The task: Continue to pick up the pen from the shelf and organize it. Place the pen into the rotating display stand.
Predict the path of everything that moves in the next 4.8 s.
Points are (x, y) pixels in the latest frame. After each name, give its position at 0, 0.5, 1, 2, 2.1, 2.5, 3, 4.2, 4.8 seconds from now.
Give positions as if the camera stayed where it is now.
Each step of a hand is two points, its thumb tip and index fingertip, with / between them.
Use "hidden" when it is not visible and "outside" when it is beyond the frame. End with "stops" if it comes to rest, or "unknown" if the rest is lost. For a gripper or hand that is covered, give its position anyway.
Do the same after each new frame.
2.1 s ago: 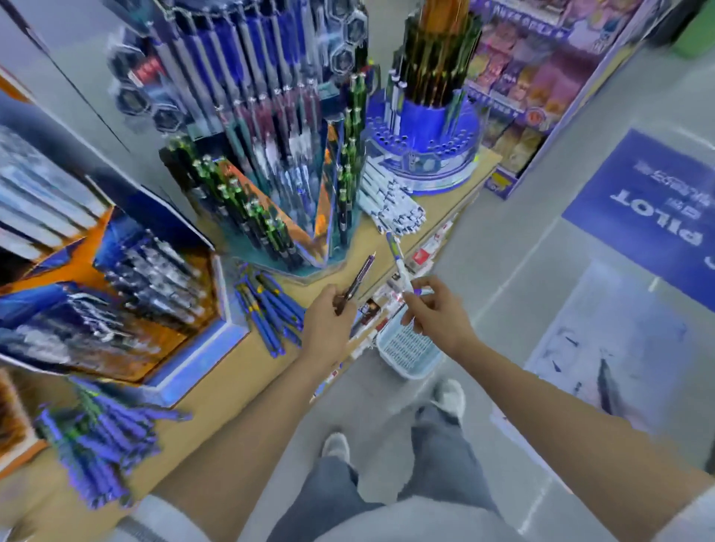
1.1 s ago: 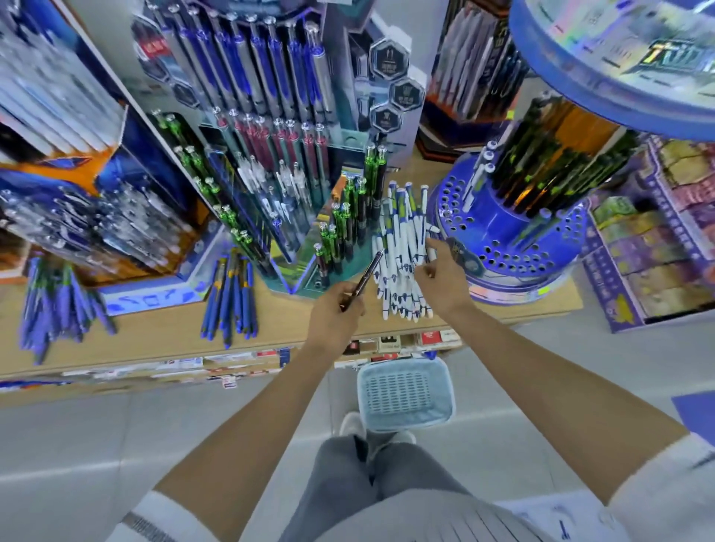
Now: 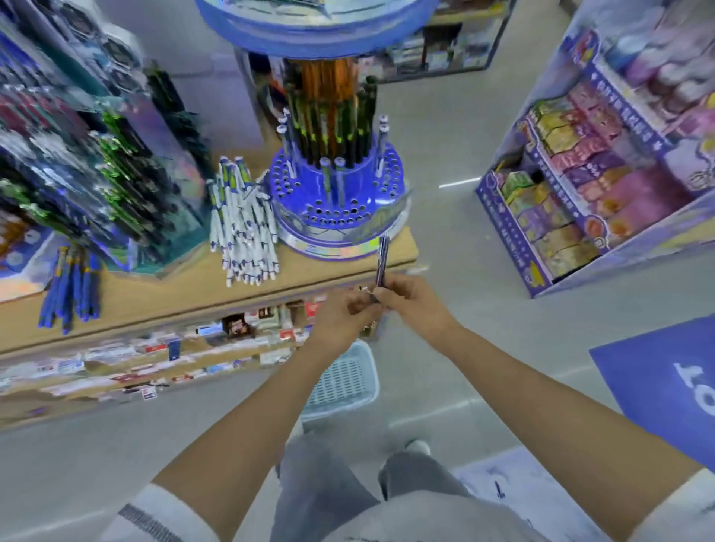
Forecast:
black pen: (381, 268) (473, 234) (441, 200) (397, 78) (382, 69) (337, 48) (317, 64) hidden hidden
left hand: (384, 307)/(384, 309) (434, 267)/(407, 241) (429, 268)/(403, 250) (397, 115)/(366, 96) (392, 112)/(359, 97) (387, 105)/(357, 100) (378, 97)/(353, 98) (552, 292)/(535, 310) (370, 477)/(339, 493)
right hand: (374, 293)/(371, 293) (471, 232)/(469, 237) (448, 209)/(439, 204) (409, 88)/(405, 79) (396, 79)/(394, 77) (353, 54)/(349, 53) (330, 66)/(321, 67) (481, 260)/(465, 275) (289, 415)/(262, 428)

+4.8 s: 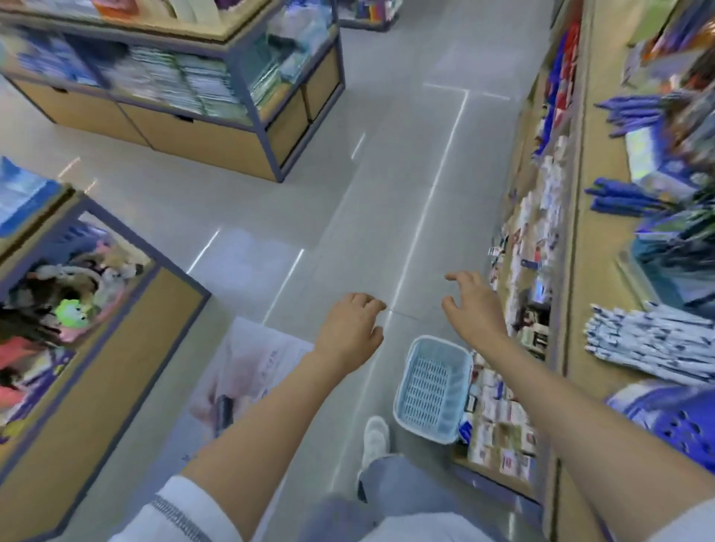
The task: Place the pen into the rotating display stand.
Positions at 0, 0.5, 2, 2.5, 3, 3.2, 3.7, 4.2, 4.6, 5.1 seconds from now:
left hand: (377, 323)/(381, 301) (431, 144)/(441, 135) (582, 7)/outside outside outside outside outside outside outside outside
right hand: (449, 296)/(450, 276) (494, 146)/(500, 138) (594, 17)/(607, 15) outside outside outside outside outside outside outside

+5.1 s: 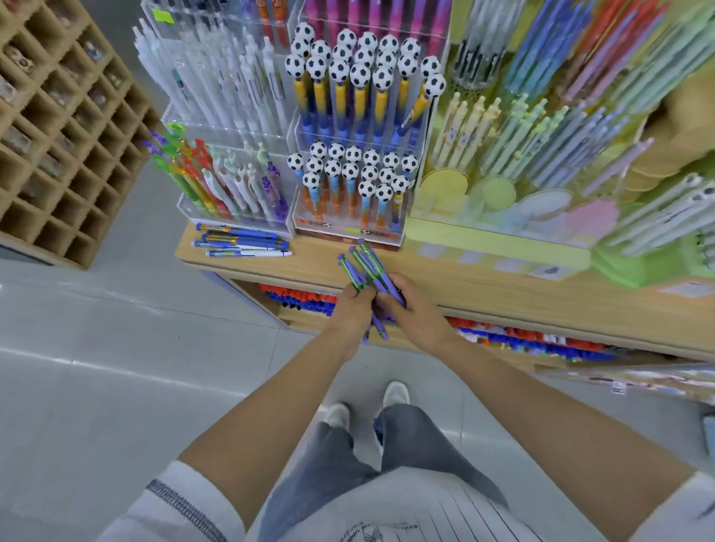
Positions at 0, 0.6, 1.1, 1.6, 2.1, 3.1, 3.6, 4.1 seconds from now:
bunch of purple pens with green clips: (373, 285) (527, 341) outside outside outside outside outside outside
left hand: (368, 288)/(380, 294) (506, 343)/(499, 353) outside outside outside outside outside outside
right hand: (381, 291)/(375, 292) (546, 368)/(538, 368) outside outside outside outside outside outside

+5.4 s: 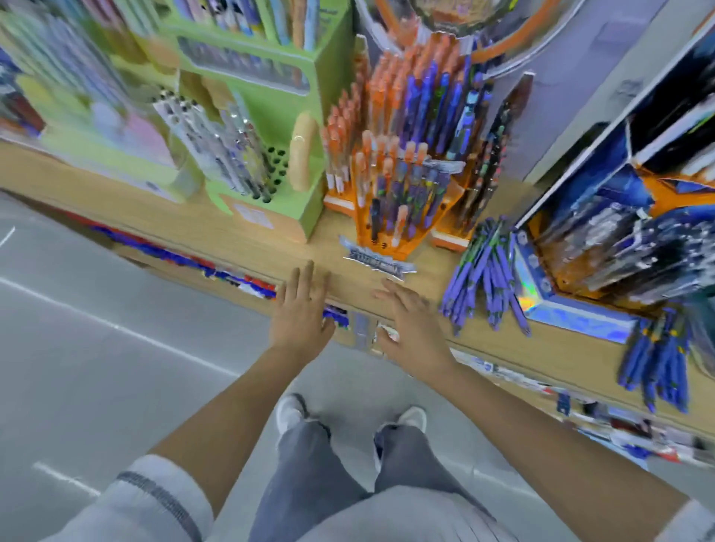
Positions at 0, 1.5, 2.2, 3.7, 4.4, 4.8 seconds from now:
left hand: (328, 317)/(324, 275) outside outside outside outside outside
right hand: (381, 324)/(373, 295) outside outside outside outside outside

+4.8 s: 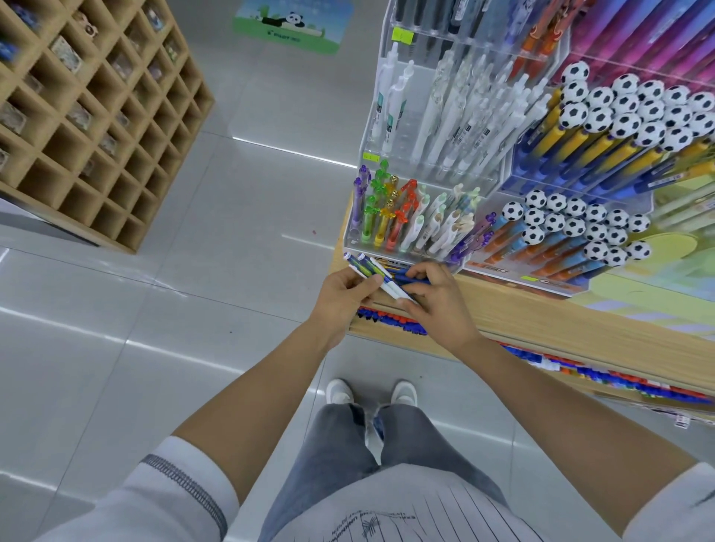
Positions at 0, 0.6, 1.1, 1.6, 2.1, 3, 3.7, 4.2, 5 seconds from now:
bunch of white pens with green and blue clips: (380, 279) (350, 291) (339, 291) (337, 292) (338, 291) (419, 333) outside outside outside
bunch of blue pens with yellow clips: (400, 275) (389, 271) (392, 282) (396, 288) (395, 289) (489, 327) outside outside outside
left hand: (379, 278)/(382, 281) (349, 274)/(354, 276) (343, 270)/(348, 278) (359, 282)/(351, 277) (358, 282)/(351, 275) (431, 323)/(426, 318) outside outside outside
right hand: (399, 302)/(400, 288) (412, 302)/(403, 284) (410, 298)/(405, 276) (404, 301)/(402, 282) (403, 310)/(403, 292) (483, 355)/(491, 349) outside outside outside

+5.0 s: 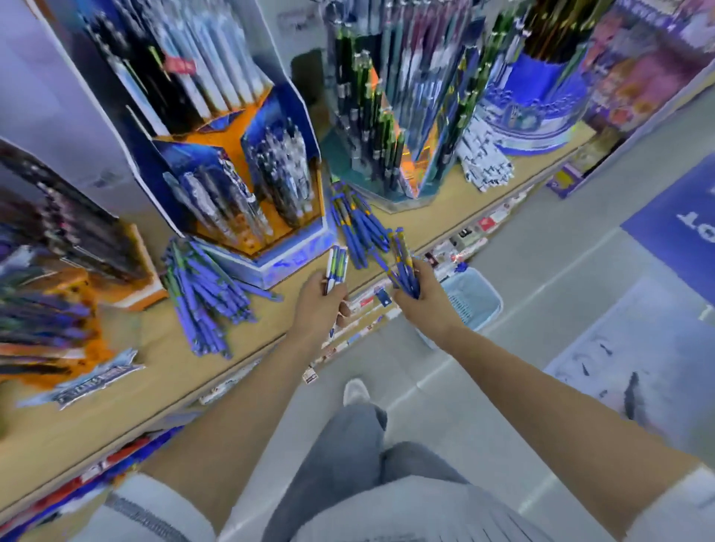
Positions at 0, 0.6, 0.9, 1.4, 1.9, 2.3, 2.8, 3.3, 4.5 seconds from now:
bunch of white pens with green and blue clips: (335, 282) (325, 260) (328, 259) (320, 264) (321, 264) (329, 264) (442, 235) (534, 190) (547, 143)
bunch of blue pens with yellow clips: (402, 268) (364, 205) (359, 203) (355, 203) (360, 209) (370, 214) hidden hidden hidden
left hand: (341, 288)/(340, 287) (334, 267)/(330, 263) (337, 263)/(333, 259) (330, 267)/(325, 262) (332, 267)/(327, 263) (335, 257)/(336, 260) (446, 226)/(451, 232) (496, 205)/(483, 185) (547, 134)/(545, 152)
right hand: (394, 289)/(399, 269) (369, 230)/(369, 206) (369, 223)/(362, 207) (365, 227)/(357, 188) (358, 230)/(359, 190) (372, 229)/(374, 204) (447, 259)/(451, 243) (529, 200)/(526, 202) (555, 150)/(554, 162)

